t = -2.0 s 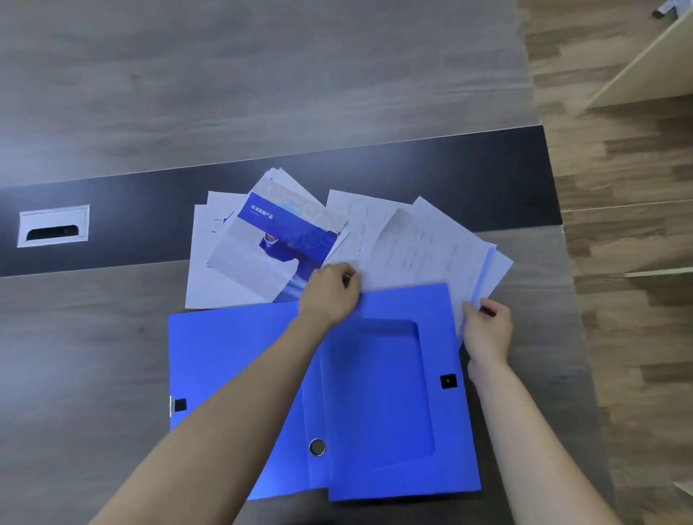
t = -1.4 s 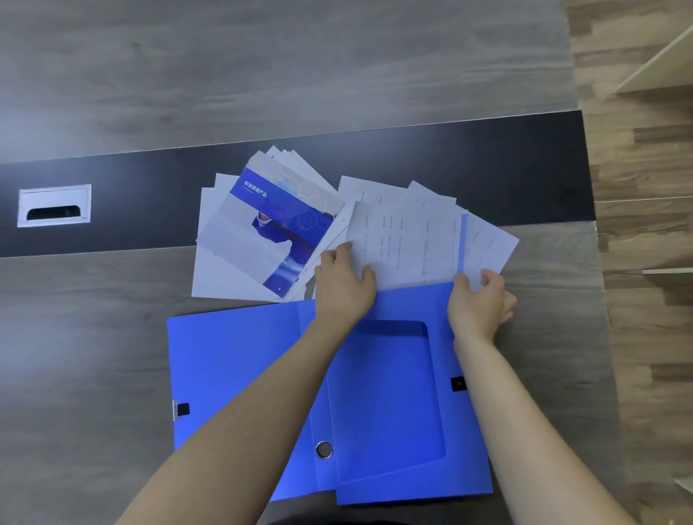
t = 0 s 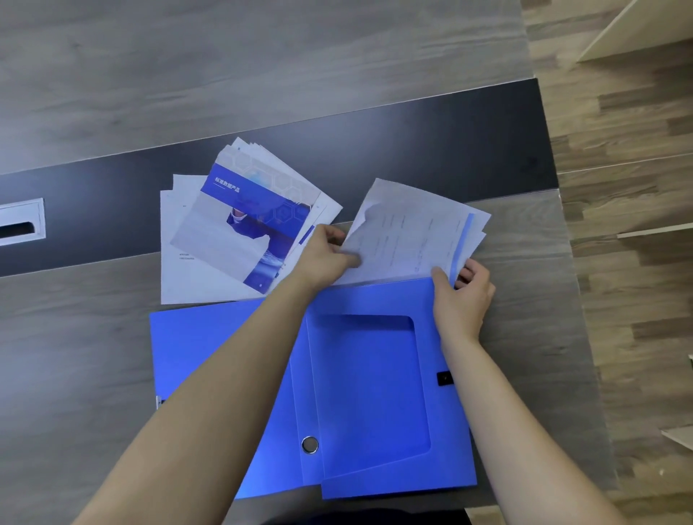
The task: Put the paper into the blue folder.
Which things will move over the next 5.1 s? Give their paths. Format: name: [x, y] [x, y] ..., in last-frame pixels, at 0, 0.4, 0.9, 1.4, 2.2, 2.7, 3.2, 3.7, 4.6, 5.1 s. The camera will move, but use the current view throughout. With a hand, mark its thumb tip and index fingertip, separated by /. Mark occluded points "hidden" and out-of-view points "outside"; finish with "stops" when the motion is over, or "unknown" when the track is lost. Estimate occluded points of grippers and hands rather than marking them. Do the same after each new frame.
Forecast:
stack of white printed sheets: [409, 235] [418, 235] [411, 209] [410, 196] [378, 167] [216, 362] [242, 404] [291, 396] [364, 400] [364, 400]
left hand: [356, 262]/[344, 245] [362, 247]/[363, 244] [334, 225]/[350, 211] [325, 226]/[342, 222] [305, 211]/[315, 215] [145, 374]/[161, 372] [180, 412]/[180, 406] [227, 397]/[233, 388] [302, 359]/[300, 350] [167, 278]/[170, 262]
right hand: [438, 266]/[464, 261] [449, 268]/[458, 263] [460, 228]/[450, 205] [456, 227]/[452, 219] [436, 198]/[423, 194] [273, 349]/[255, 339] [299, 389]/[296, 389] [356, 387]/[358, 378] [372, 324]/[378, 299] [273, 248]/[292, 229]

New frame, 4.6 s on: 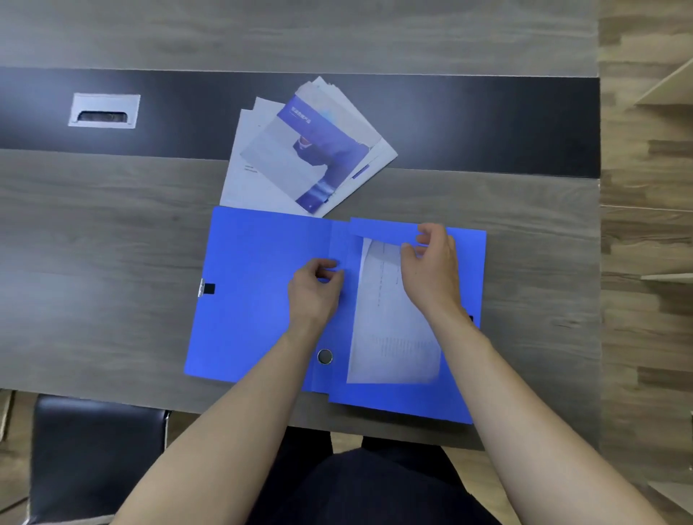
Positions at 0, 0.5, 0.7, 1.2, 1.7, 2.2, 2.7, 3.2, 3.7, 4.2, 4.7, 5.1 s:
paper stack with blue-and-white brochure on top: [306, 149] [303, 150] [299, 147] [291, 147] [294, 135] [288, 135] [277, 243] [246, 248] [267, 276] [270, 255] [272, 268] [310, 301]
left hand: [337, 270]/[336, 265] [237, 176]/[240, 167] [234, 156]/[237, 149] [227, 134]/[224, 144] [243, 128]/[249, 126] [225, 172]/[232, 159] [226, 245]/[223, 236] [196, 250]/[184, 248] [218, 273]/[228, 256] [211, 261]/[233, 255] [219, 258]/[227, 244] [265, 285]/[269, 275]
right hand: [411, 245]/[420, 228] [335, 170]/[352, 161] [318, 165]/[341, 153] [314, 175]/[323, 161] [326, 164]/[351, 156] [335, 159]/[331, 130] [323, 255]/[307, 214] [293, 247]/[271, 226] [292, 267]/[280, 252] [305, 262]/[284, 255] [319, 271]/[313, 264] [358, 295]/[359, 292]

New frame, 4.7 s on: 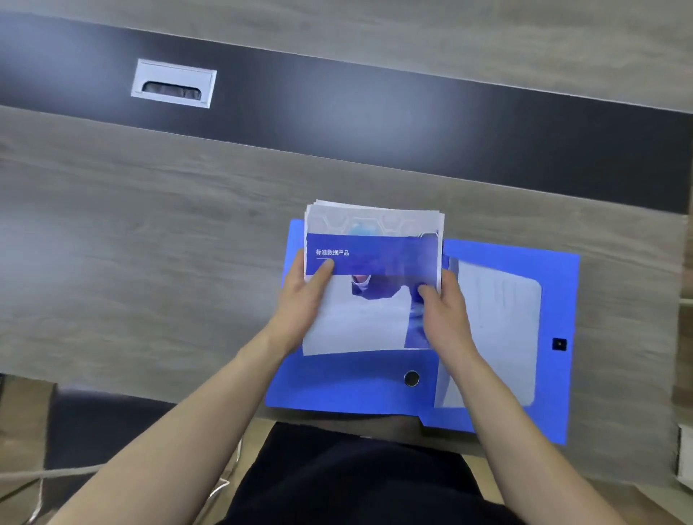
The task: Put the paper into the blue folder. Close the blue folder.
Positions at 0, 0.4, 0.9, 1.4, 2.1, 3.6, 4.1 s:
blue box folder: [428, 330] [428, 330] [428, 330] [428, 330] [438, 334] [431, 330] [499, 359]
paper stack with blue-and-white brochure on top: [372, 278] [404, 314] [399, 329] [460, 337] [489, 346] [505, 344] [505, 344]
left hand: [332, 267]/[335, 251] [377, 299]/[376, 288] [367, 314]/[361, 301] [431, 316]/[429, 302] [440, 332]/[439, 314] [280, 288]/[304, 303] [417, 314]/[431, 291]
right hand: [428, 287]/[420, 279] [458, 313]/[456, 309] [449, 329]/[454, 317] [496, 352]/[536, 341] [559, 368]/[593, 345] [322, 299]/[357, 270] [424, 314]/[426, 294]

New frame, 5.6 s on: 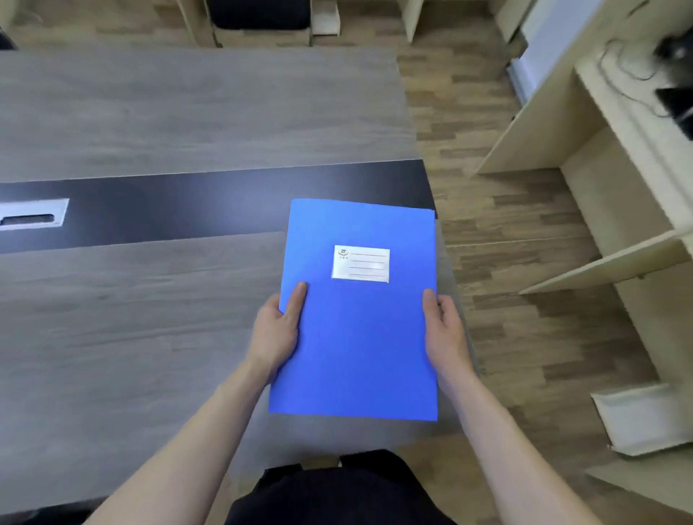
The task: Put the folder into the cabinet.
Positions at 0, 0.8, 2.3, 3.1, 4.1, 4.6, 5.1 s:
blue box folder: [358, 308] outside hidden hidden hidden hidden hidden
left hand: [305, 283]/[315, 303] outside unknown

